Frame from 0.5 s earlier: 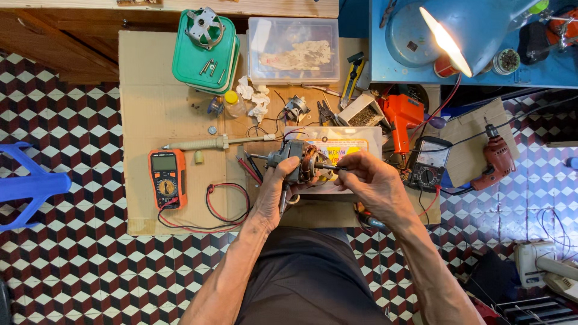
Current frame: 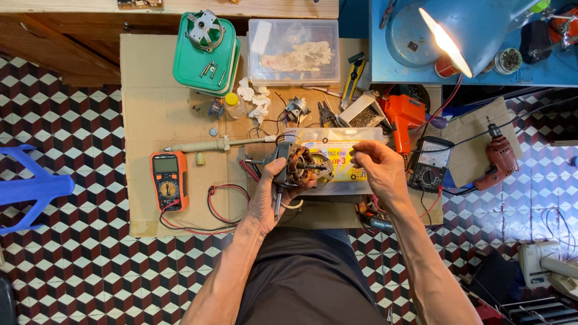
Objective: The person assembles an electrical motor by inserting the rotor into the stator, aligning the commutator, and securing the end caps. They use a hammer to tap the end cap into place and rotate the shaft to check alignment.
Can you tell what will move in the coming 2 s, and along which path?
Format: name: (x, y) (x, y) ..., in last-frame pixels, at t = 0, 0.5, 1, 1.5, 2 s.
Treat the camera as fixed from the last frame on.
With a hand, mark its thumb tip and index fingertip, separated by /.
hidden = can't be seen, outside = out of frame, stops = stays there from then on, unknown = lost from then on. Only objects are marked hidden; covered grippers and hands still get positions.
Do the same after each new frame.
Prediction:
electric motor with copper windings: (296, 166) (291, 167) (300, 165) (302, 166) (317, 162)
small dark washer: (354, 160) (367, 166) (367, 166) hidden hidden
small dark washer: (353, 177) (353, 177) (360, 173) (361, 170) (367, 160)
left hand: (280, 159)/(303, 163) (277, 163)/(296, 166) (283, 157)/(303, 161) (289, 159)/(306, 162) (316, 161)/(323, 167)
right hand: (356, 152)/(352, 147) (379, 152)/(377, 144) (358, 179)/(362, 170) (360, 173)/(362, 169) (374, 164)/(368, 158)

